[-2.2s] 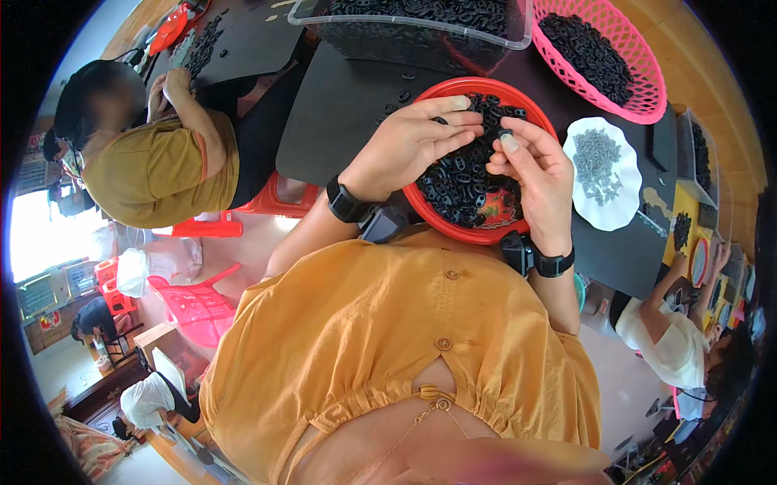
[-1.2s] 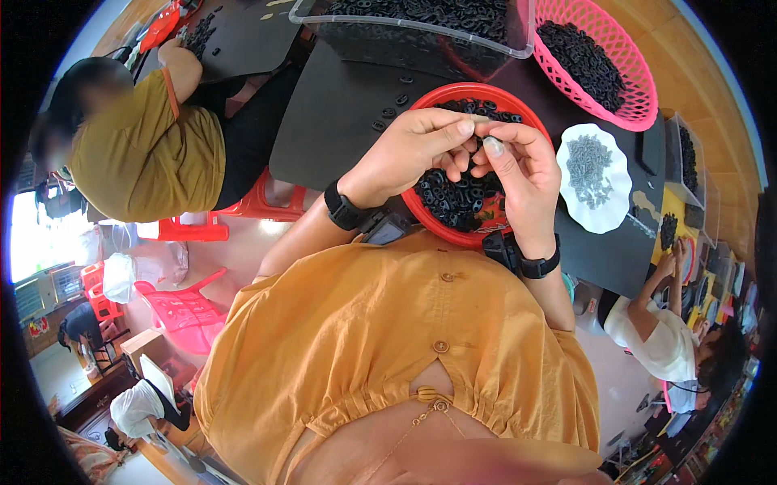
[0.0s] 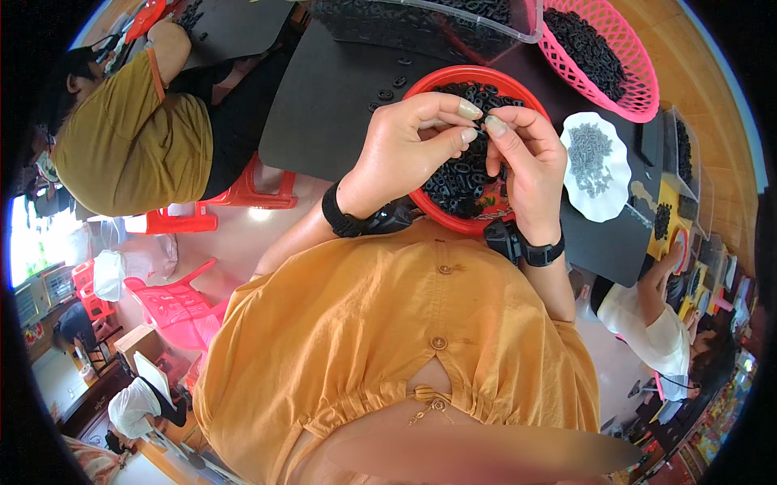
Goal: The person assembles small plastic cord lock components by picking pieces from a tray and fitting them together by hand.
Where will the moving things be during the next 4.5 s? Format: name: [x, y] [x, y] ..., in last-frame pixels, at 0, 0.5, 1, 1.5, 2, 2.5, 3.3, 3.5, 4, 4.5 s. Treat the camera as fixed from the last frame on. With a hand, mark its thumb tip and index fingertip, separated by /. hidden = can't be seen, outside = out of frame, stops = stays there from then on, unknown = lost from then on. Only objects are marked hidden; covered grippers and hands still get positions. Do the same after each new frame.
black oval cord lock housing: [478, 124] [477, 119] [485, 138] [492, 129] hidden hidden hidden hidden hidden hidden
left hand: [468, 133]/[472, 112] [466, 126]/[466, 107] [475, 128]/[459, 114] [479, 123]/[455, 112] [456, 100]/[457, 92] [448, 104]/[451, 98] [485, 118]/[492, 106] [498, 132]/[508, 117] [470, 122]/[476, 112] [470, 125]/[478, 115]
right hand: [496, 123]/[492, 114] [478, 133]/[482, 116] [478, 149]/[490, 127] [487, 145]/[495, 117] [562, 83]/[566, 69] [513, 128]/[513, 119] [503, 120]/[497, 119] [515, 131]/[505, 129] [505, 183]/[505, 180] [511, 178]/[512, 174]

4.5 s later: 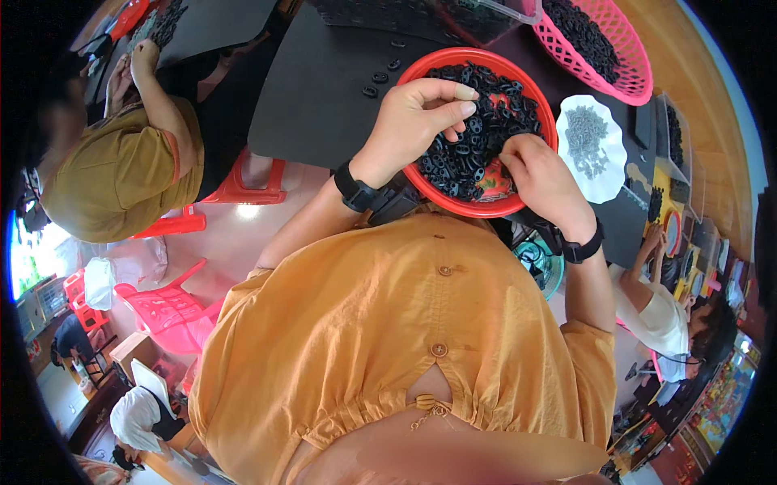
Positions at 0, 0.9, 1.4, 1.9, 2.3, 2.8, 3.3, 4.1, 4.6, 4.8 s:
small black cord lock plunger: hidden [501, 150] [502, 102] [498, 104] [496, 107] [499, 101] [499, 115] [517, 122] [502, 117] [497, 114]
black oval cord lock housing: hidden hidden hidden hidden hidden hidden hidden [453, 123] [459, 112] [461, 107]
left hand: [467, 106]/[474, 96] [465, 103]/[473, 92] [488, 99]/[500, 89] [485, 102]/[494, 91] [483, 105]/[491, 93] [483, 101]/[494, 88] [472, 102]/[484, 86] [454, 128]/[463, 117] [481, 132]/[494, 123] [475, 123]/[485, 118]
right hand: [509, 160]/[509, 156] [503, 156]/[505, 154] [510, 115]/[500, 110] [501, 120]/[492, 113] [499, 117]/[489, 112] [511, 115]/[514, 104] [506, 120]/[499, 106] [528, 128]/[519, 118] [513, 122]/[506, 111] [509, 119]/[499, 109]

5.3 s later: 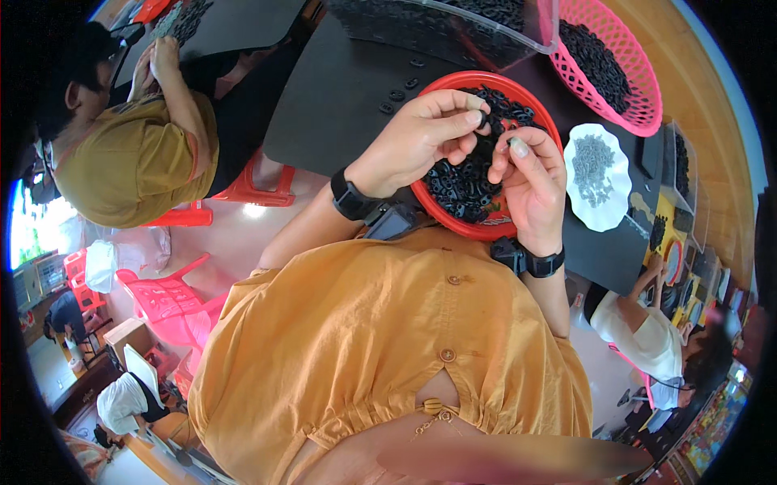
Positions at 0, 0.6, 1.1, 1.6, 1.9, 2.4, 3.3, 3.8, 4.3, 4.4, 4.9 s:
small black cord lock plunger: [510, 141] [490, 138] [499, 132] [530, 138] [507, 141] hidden hidden hidden hidden hidden hidden
black oval cord lock housing: [482, 118] [466, 108] [490, 132] hidden hidden hidden hidden hidden hidden hidden hidden
left hand: [477, 112]/[491, 106] [460, 104]/[478, 98] [477, 127]/[486, 121] [468, 123]/[475, 111] [495, 138]/[499, 135] [485, 128]/[488, 128] [465, 124]/[470, 122] unknown
right hand: [522, 144]/[514, 134] [502, 141]/[494, 131] [510, 140]/[502, 130] [539, 143]/[531, 135] [517, 147]/[511, 133] [515, 168]/[513, 160] [492, 167]/[486, 160] [485, 164]/[478, 157] [493, 155]/[488, 147] [494, 159]/[490, 154] [481, 158]/[482, 156]

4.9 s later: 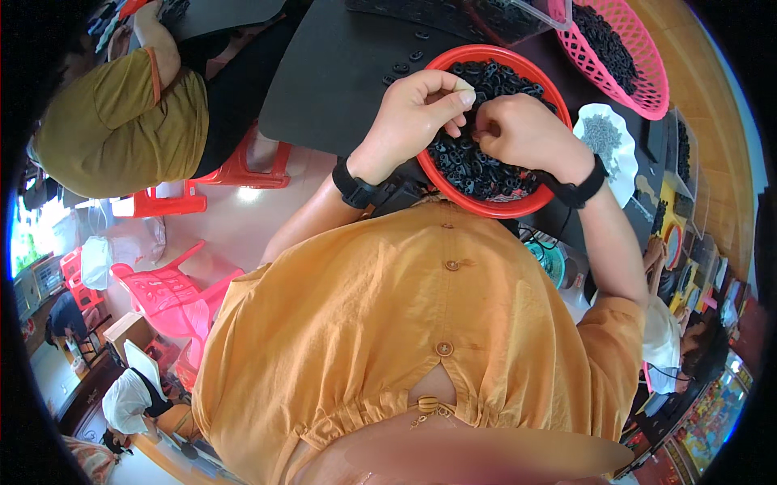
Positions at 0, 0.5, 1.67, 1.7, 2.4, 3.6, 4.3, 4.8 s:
small black cord lock plunger: hidden [500, 119] [496, 114] [497, 113] [518, 104] [559, 134] [525, 111] [515, 110]
left hand: [469, 98]/[472, 93] [487, 97]/[495, 105] [488, 109]/[490, 119] [489, 109]/[491, 118] [497, 89]/[497, 89] [502, 122]/[505, 113] [502, 116]/[506, 105] [494, 121]/[497, 105]
right hand: [489, 134]/[490, 131] [507, 122]/[498, 119] [502, 127]/[487, 120] [502, 127]/[488, 120] [532, 108]/[522, 89] [562, 143]/[555, 122] [535, 118]/[531, 100] [527, 111]/[522, 97]

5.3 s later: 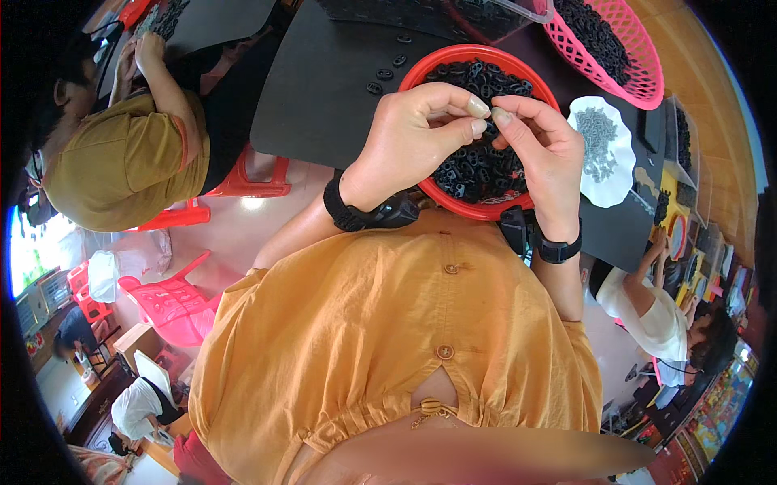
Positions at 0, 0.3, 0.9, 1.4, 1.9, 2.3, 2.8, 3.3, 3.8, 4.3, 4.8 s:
small black cord lock plunger: hidden hidden hidden hidden hidden hidden hidden hidden hidden [529, 117] [534, 140]
left hand: [479, 124]/[480, 110] [480, 119]/[477, 106] [483, 113]/[467, 105] [475, 120]/[455, 112] [484, 112]/[463, 105] [467, 91]/[464, 79] [462, 96]/[463, 85] [462, 98]/[465, 91] [467, 112]/[470, 105] [466, 107]/[468, 97] [525, 135]/[529, 140]
right hand: [502, 116]/[497, 99] [500, 118]/[496, 101] [490, 134]/[499, 104] [490, 136]/[494, 120] [501, 130]/[504, 110] [616, 68]/[620, 54] [535, 92]/[530, 80] [530, 100]/[532, 96] [521, 102]/[527, 99] [531, 126]/[531, 118] [539, 147]/[539, 133]

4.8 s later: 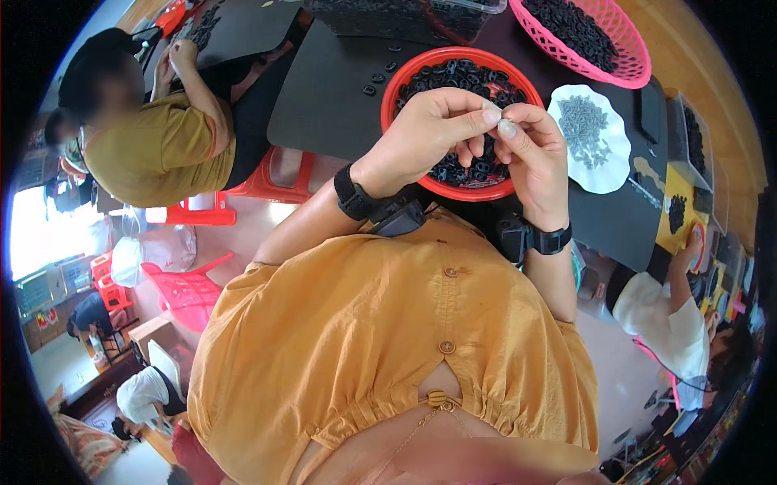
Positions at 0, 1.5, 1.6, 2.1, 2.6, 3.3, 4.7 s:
small black cord lock plunger: [501, 119] [523, 113] [521, 117] [497, 120] [496, 131] [495, 92] [500, 101]
left hand: [490, 114]/[499, 121] [454, 125]/[459, 113] [453, 128]/[459, 116] [445, 112]/[444, 104] [442, 132]/[443, 126] [476, 82]/[484, 96] [448, 129]/[459, 116]
right hand: [507, 124]/[507, 113] [526, 116]/[523, 112] [524, 121]/[521, 118] [501, 122]/[499, 119] [498, 134]/[497, 130] [503, 100]/[502, 93] [503, 105]/[501, 98]

